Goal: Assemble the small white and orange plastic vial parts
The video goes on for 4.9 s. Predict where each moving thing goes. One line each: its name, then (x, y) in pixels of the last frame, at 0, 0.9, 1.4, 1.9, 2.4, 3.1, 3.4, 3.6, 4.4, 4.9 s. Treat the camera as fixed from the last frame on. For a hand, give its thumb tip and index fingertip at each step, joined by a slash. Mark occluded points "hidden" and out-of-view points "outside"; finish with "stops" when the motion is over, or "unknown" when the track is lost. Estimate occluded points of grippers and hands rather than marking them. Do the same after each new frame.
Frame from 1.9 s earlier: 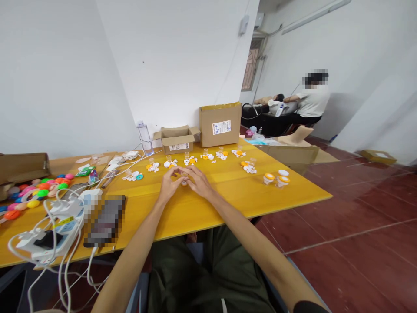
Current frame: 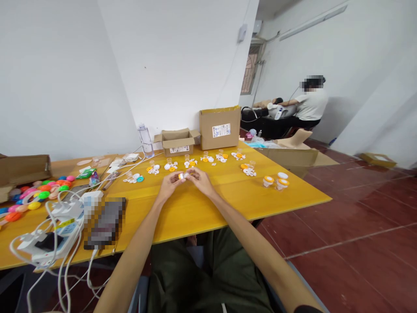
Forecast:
left hand: (187, 180)/(185, 174) (184, 175)/(185, 177) (182, 173)/(182, 182) (182, 173)/(180, 183) (181, 171)/(179, 184) (182, 172)/(180, 180) (181, 171)/(179, 183) stops
right hand: (185, 177)/(185, 174) (183, 178)/(184, 175) (182, 180)/(183, 177) (183, 181)/(183, 180) (182, 182)/(180, 180) stops

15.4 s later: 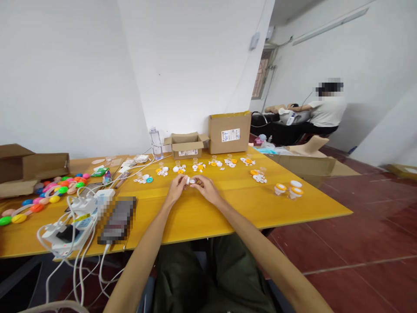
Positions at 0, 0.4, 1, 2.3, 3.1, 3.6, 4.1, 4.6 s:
white and orange plastic vial: (190, 181) (192, 182) (191, 182) (190, 183) (192, 183) (192, 184) (193, 186) (222, 191)
left hand: (189, 176)/(188, 182) (192, 178)/(190, 182) (191, 177)/(189, 183) (190, 177)/(187, 185) (191, 178)/(189, 185) (191, 177)/(189, 187) (196, 181)/(192, 188) (194, 180)/(190, 190)
right hand: (190, 185)/(190, 183) (188, 185)/(188, 186) (188, 187)/(186, 182) (191, 187)/(188, 183) (192, 189)/(188, 181) (191, 188)/(187, 182) (189, 190)/(185, 181) (217, 194)/(216, 189)

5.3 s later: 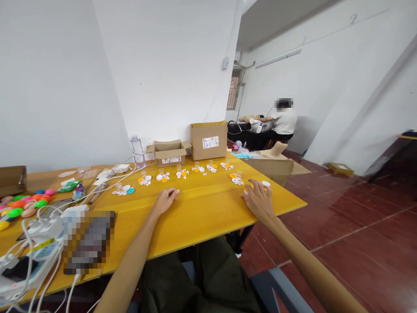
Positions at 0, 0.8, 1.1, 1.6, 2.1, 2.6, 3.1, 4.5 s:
orange plastic cap: (233, 176) hidden hidden hidden (200, 185) hidden hidden hidden
bunch of small white plastic parts: (237, 181) hidden hidden (229, 176) (202, 184) (177, 196) (181, 197) (184, 195)
left hand: (180, 190)/(175, 200) (180, 190)/(175, 200) (180, 190)/(175, 200) (180, 190)/(174, 200) (178, 188)/(174, 197) (171, 190)/(172, 186) (171, 197)/(174, 188) (173, 196)/(177, 194)

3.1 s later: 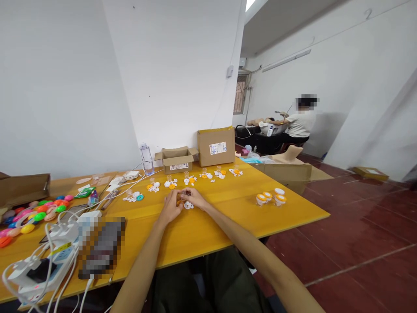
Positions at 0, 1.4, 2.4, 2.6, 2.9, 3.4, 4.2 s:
large white plastic disc: (188, 205) (188, 205) (175, 194) (172, 196) (175, 202) (175, 205) (176, 206)
small white plastic gear: hidden hidden (193, 207) (193, 207) (193, 207) (187, 211) (180, 217)
clear plastic cup: (182, 194) hidden (191, 189) stops
left hand: (180, 203)/(182, 195) (181, 203)/(185, 200) (174, 195)/(174, 196) (173, 196)/(171, 197) (176, 202)/(174, 202) (176, 205)/(175, 205) (177, 207)/(176, 207)
right hand: (178, 198)/(179, 196) (187, 203)/(184, 203) (191, 201)/(188, 203) (191, 202)/(189, 203) (191, 202)/(188, 205) (185, 210)/(184, 213) (193, 206)/(192, 208)

